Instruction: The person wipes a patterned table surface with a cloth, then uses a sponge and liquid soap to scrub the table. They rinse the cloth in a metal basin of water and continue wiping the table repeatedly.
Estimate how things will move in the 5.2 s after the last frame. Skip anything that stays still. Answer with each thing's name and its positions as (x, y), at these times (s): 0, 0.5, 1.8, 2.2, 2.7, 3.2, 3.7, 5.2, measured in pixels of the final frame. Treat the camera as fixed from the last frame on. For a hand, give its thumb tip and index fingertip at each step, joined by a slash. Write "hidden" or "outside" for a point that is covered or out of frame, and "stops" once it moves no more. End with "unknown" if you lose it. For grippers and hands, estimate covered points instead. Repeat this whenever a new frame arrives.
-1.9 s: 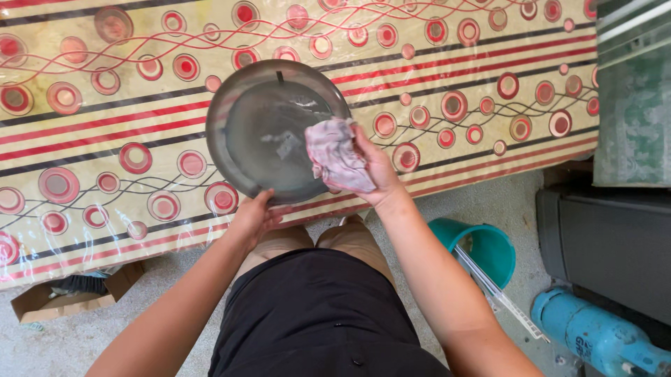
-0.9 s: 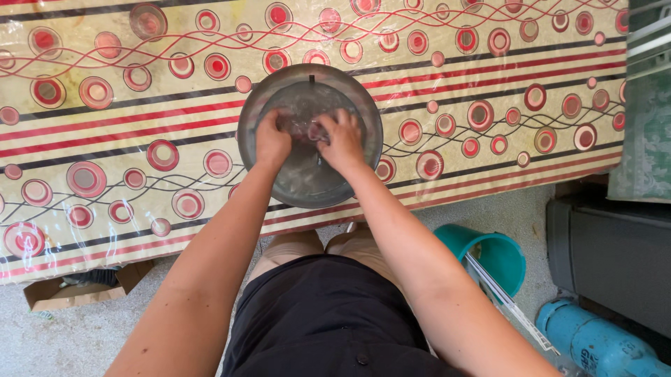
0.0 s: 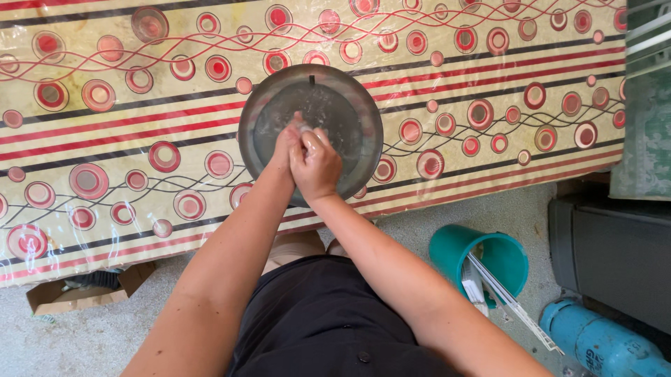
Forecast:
red and white striped cloth: (304, 136) (304, 138) (293, 131) (292, 141) (310, 139) (291, 153) (293, 144) (302, 138)
left hand: (301, 110)/(309, 124) (289, 108)/(295, 115) (282, 111)/(305, 118) (296, 126)/(301, 129) (298, 139)/(284, 118) (292, 119)/(295, 106) (287, 120)/(295, 129) (291, 119)/(289, 126)
right hand: (286, 135)/(299, 149) (312, 123)/(317, 126) (290, 129)/(301, 127) (283, 129)/(290, 132) (327, 116)/(335, 113) (266, 149)/(273, 144) (295, 117)/(300, 130) (306, 115)/(318, 123)

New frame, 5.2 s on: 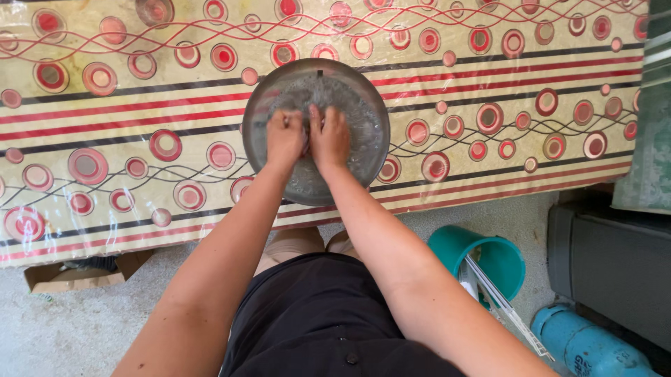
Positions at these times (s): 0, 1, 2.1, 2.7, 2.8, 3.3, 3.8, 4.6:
red and white striped cloth: (306, 133) (333, 135) (322, 122) (318, 126) (318, 126) (320, 136) (345, 140) (323, 160)
left hand: (296, 114)/(294, 120) (356, 158)/(340, 123) (347, 108)/(344, 103) (329, 89)/(322, 112) (329, 94)/(323, 115) (332, 106)/(325, 124) (289, 119)/(293, 116) (267, 159)/(265, 148)
right hand: (311, 110)/(323, 119) (354, 110)/(347, 116) (296, 149)/(295, 142) (299, 143)/(303, 136) (301, 143)/(306, 135) (298, 151)/(304, 146) (322, 165)/(346, 121) (324, 152)/(320, 146)

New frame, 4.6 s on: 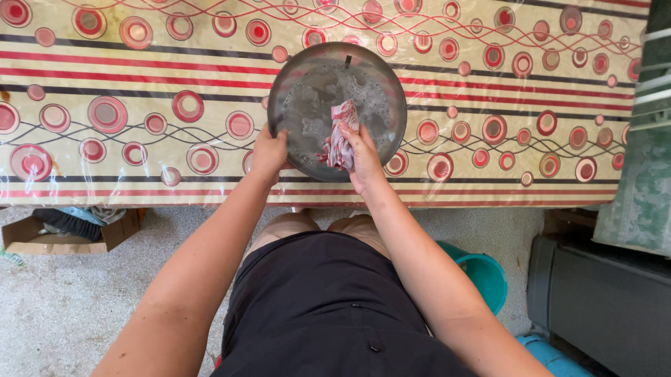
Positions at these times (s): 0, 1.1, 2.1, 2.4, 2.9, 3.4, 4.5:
round metal basin: (337, 112) (222, 71) stops
red and white striped cloth: (341, 135) (345, 133) (398, 138) (401, 140) (423, 136) (443, 139) (446, 128)
left hand: (284, 131)/(283, 121) (217, 130)/(231, 134) (401, 128)/(394, 113) (394, 115)/(395, 121) (409, 133)/(409, 130) (439, 146)/(430, 124) (374, 81)/(370, 55)
right hand: (344, 126)/(339, 122) (361, 126)/(357, 118) (413, 147)/(411, 134) (415, 140)/(415, 133) (446, 132)/(440, 127) (449, 138)/(447, 125) (433, 144)/(440, 113)

